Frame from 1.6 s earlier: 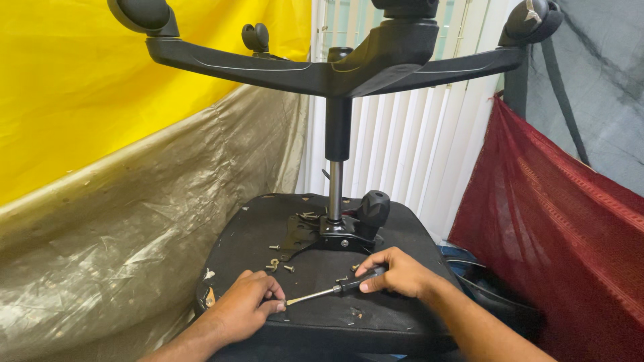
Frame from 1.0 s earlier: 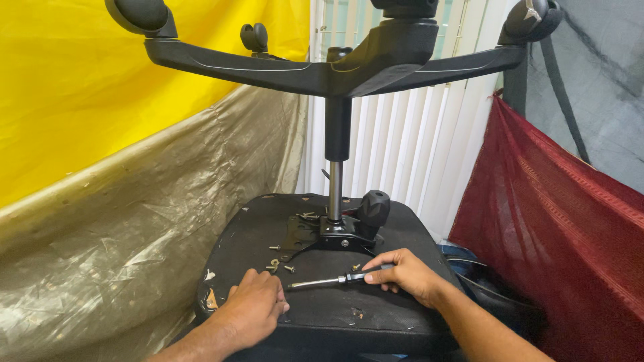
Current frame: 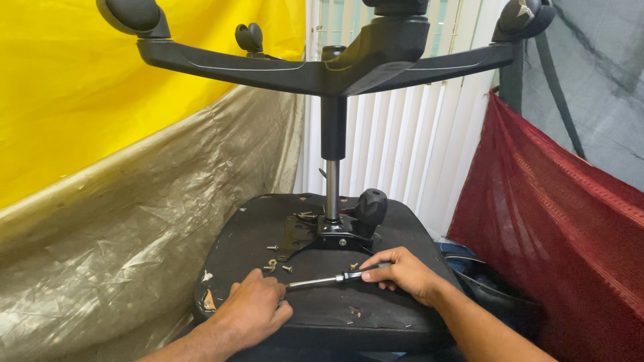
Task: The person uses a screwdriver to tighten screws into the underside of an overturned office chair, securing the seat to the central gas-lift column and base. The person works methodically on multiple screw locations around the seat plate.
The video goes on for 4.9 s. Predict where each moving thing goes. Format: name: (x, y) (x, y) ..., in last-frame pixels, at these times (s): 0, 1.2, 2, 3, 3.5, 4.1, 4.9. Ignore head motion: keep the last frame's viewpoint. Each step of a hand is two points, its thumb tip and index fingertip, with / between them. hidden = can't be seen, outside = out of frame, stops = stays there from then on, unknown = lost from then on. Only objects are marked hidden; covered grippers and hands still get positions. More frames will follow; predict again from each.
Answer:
left hand: (288, 307)/(275, 308) (281, 307)/(280, 301) (286, 304)/(275, 301) (292, 304)/(274, 304) (280, 308)/(287, 297) (283, 306)/(276, 301) (289, 299)/(275, 305)

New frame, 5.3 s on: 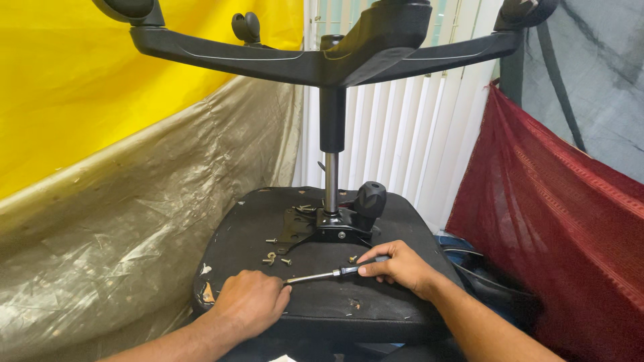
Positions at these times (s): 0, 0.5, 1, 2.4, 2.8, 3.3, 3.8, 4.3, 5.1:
black-handled screwdriver: (340, 271) (340, 272) (341, 272) (332, 258) (319, 233) (299, 236) (298, 238) (295, 240) (273, 247)
left hand: (289, 289)/(272, 299) (282, 301)/(274, 293) (283, 301)/(277, 295) (287, 298)/(267, 298) (277, 300)/(283, 287) (277, 300)/(280, 292) (277, 299)/(279, 290) stops
right hand: (361, 273)/(358, 266) (360, 272)/(357, 267) (361, 273)/(358, 267) (354, 253)/(352, 245) (321, 221)/(322, 190) (293, 220)/(298, 180) (289, 213)/(310, 182) (279, 218)/(303, 185) (258, 250)/(246, 195)

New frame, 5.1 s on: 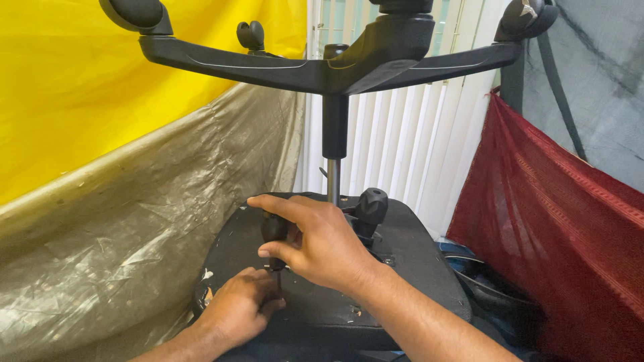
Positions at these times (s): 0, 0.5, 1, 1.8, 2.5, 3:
right hand: (261, 256)/(250, 202) (262, 251)/(254, 196) (274, 237)/(257, 192) (268, 242)/(246, 199) (256, 245)/(237, 206) (258, 236)/(257, 208)

